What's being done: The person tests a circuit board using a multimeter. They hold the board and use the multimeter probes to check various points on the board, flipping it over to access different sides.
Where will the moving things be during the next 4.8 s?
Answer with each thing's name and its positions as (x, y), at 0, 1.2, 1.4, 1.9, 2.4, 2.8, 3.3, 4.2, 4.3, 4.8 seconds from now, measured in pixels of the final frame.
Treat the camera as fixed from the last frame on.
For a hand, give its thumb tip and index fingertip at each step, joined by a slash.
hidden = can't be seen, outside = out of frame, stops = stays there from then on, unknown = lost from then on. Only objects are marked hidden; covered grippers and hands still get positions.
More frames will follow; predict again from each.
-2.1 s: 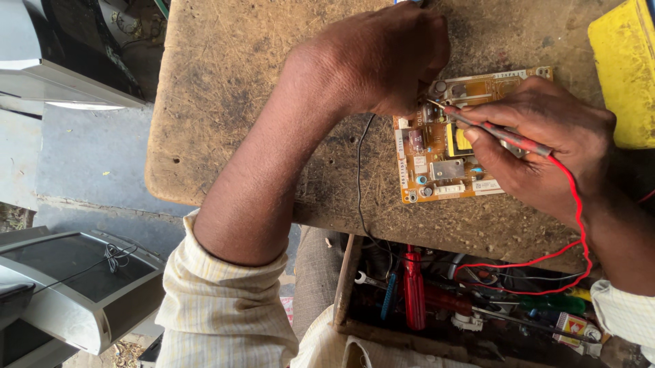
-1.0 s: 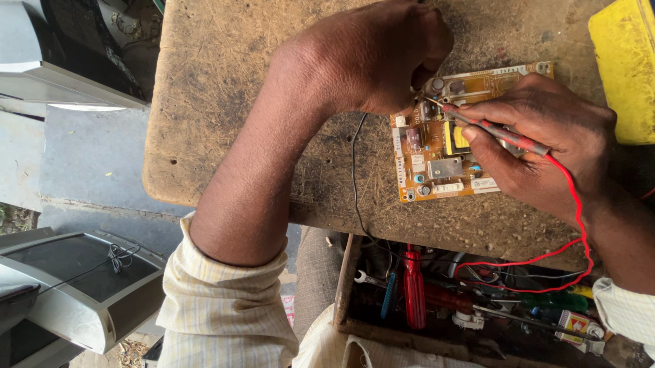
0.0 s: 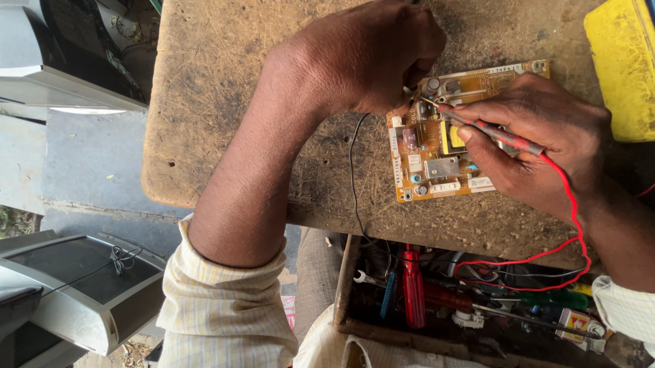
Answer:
red multimeter probe: (487, 129) (484, 128) (482, 127) (480, 128) (479, 129) (480, 126) (525, 105) (583, 77) (593, 71) outside
left hand: (395, 97)/(402, 81) (396, 110)/(402, 112) (397, 107)/(402, 110) (392, 109)/(411, 112) (391, 97)/(403, 111) (396, 100)/(410, 110) (404, 111)/(413, 114) (394, 73)/(405, 75) (392, 73)/(405, 71) (373, 84)/(404, 70)
right hand: (465, 124)/(462, 110) (462, 124)/(458, 105) (458, 126)/(456, 107) (461, 131)/(455, 112) (458, 128)/(450, 107) (459, 129)/(451, 110) (500, 105)/(504, 87) (559, 90)/(579, 62) (567, 77)/(592, 52) (620, 61)/(628, 31)

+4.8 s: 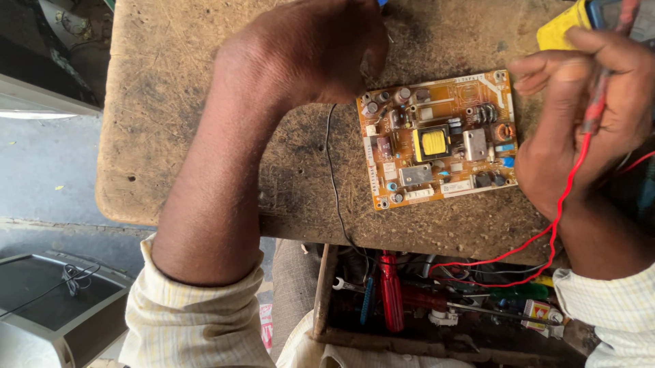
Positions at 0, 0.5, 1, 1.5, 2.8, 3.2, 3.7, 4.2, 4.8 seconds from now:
orange and green circuit board: (438, 140) (438, 140) (438, 140) (438, 140) (459, 129) (475, 120) (476, 120) (475, 113) (493, 82)
red multimeter probe: (607, 66) (493, 87) (644, 113) (640, 105) (573, 63) (628, 59) (625, 55) (616, 49) (651, 15)
left hand: (346, 88)/(376, 75) (345, 88)/(375, 71) (343, 85)/(378, 69) (380, 103)/(382, 71) (379, 119)/(403, 77) (387, 110)/(413, 72) (386, 104)/(416, 64) (398, 92)/(428, 55) (410, 163)/outside
right hand: (570, 72)/(576, 45) (462, 102)/(464, 94) (615, 83)/(594, 69) (574, 94)/(597, 57) (457, 162)/(522, 82) (461, 155)/(571, 87) (459, 152)/(567, 81) (462, 146)/(566, 72) (476, 111)/(605, 31)

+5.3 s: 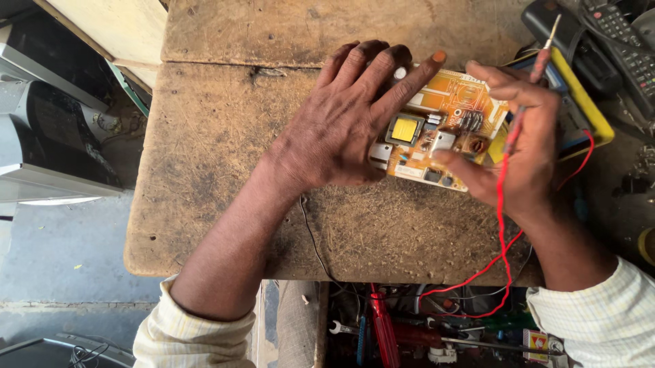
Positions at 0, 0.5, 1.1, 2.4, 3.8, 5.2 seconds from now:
orange and green circuit board: (428, 125) (456, 131) (420, 111) (415, 119) (406, 158) (401, 172)
red multimeter probe: (532, 82) (585, 68) (550, 87) (547, 91) (468, 110) (493, 140)
left hand: (385, 173)/(432, 56) (386, 171)/(420, 77) (359, 74)/(424, 118) (353, 81)/(419, 103) (378, 216)/(405, 111) (371, 121)/(365, 104)
right hand: (435, 149)/(499, 89) (565, 98)/(553, 90) (504, 101)/(523, 96) (498, 116)/(519, 101) (444, 126)/(444, 115) (464, 139)/(463, 136)

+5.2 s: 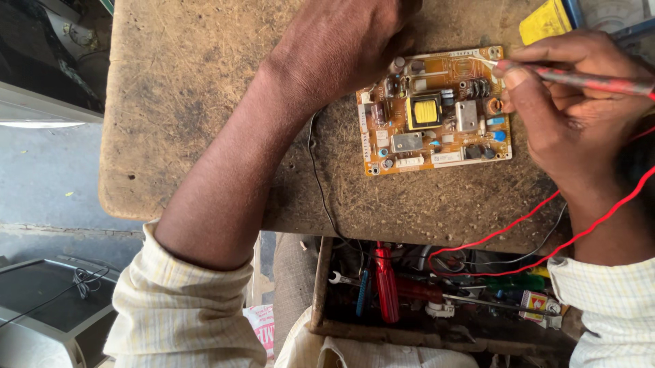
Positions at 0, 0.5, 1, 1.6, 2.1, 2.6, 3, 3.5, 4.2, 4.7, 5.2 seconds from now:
orange and green circuit board: (434, 110) (434, 110) (434, 110) (434, 110) (434, 110) (434, 110) (434, 110) (434, 110) (434, 110) (431, 92) (473, 47)
red multimeter probe: (568, 78) (546, 89) (538, 90) (539, 88) (541, 89) (538, 91) (577, 75) (564, 65) (610, 47) (540, 50) hidden
thin black test lead: (318, 182) (320, 183) (320, 176) (326, 176) (331, 174) (316, 174) (317, 175) (317, 176) (330, 187) stops
left hand: (409, 42)/(403, 18) (408, 38)/(401, 24) (409, 38)/(401, 30) (392, 39)/(394, 25) (362, 52)/(409, 23) (365, 55)/(409, 20) (368, 43)/(408, 23) (394, 59)/(409, 27) (429, 140)/outside (411, 131)/outside (433, 65)/outside
right hand: (529, 74)/(528, 71) (497, 82)/(494, 86) (493, 86)/(481, 84) (491, 81)/(484, 84) (490, 79)/(487, 85) (495, 86)/(487, 92) (526, 59)/(524, 58) (549, 58)/(560, 32) (625, 60)/(634, 10) (594, 66)/(576, 28) (569, 58)/(634, 2)

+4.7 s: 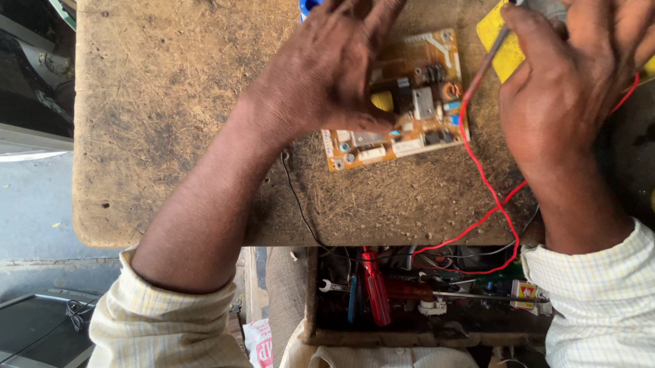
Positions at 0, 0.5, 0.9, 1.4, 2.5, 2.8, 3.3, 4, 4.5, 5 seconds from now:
orange and green circuit board: (393, 99) (426, 54) (492, 24) (472, 68) (468, 184) (451, 196) (426, 190) (425, 167) (432, 172) (437, 163)
red multimeter probe: (493, 49) hidden hidden hidden (505, 199) stops
left hand: (381, 137)/outside (390, 74)/outside (438, 46)/outside (434, 73)/outside (374, 168)/(381, 122) (348, 197)/(364, 175) (336, 179)/(340, 163) (326, 162)/(331, 142) (329, 162)/(333, 148) (323, 169)/(323, 159)
right hand: (548, 59)/(525, 24) (516, 56)/outside (556, 35)/outside (590, 71)/(595, 13) (520, 185)/(535, 180) (496, 181)/(504, 183) (484, 174)/(490, 177) (480, 180)/(485, 172) (496, 174)/(499, 170) (490, 163)/(496, 173)

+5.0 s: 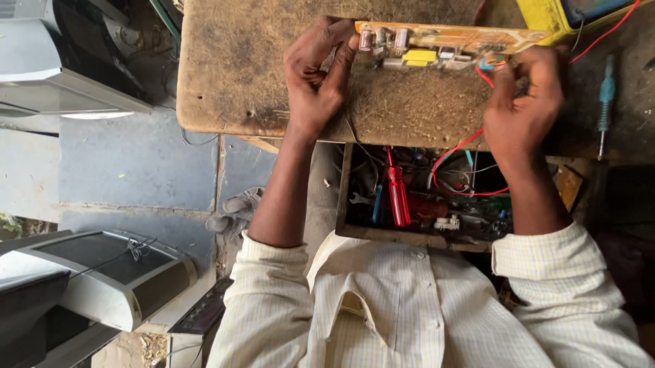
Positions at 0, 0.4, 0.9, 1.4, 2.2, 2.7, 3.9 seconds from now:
orange and green circuit board: (445, 46) (435, 52) (418, 75) (413, 72) stops
red multimeter probe: (479, 10) (479, 10) (479, 10) (479, 10) (479, 10) (479, 10) (491, 50)
left hand: (352, 44)/(353, 32) (355, 47)/(358, 37) (355, 49)/(358, 29) (326, 50)/(313, 24) (317, 41)/outside (314, 49)/(319, 25) (328, 54)/(320, 17)
right hand: (494, 72)/(499, 78) (488, 75)/(495, 72) (487, 88)/(487, 78) (510, 79)/(512, 78) (526, 85)/(533, 80) (492, 75)/(501, 58) (490, 73)/(505, 68)

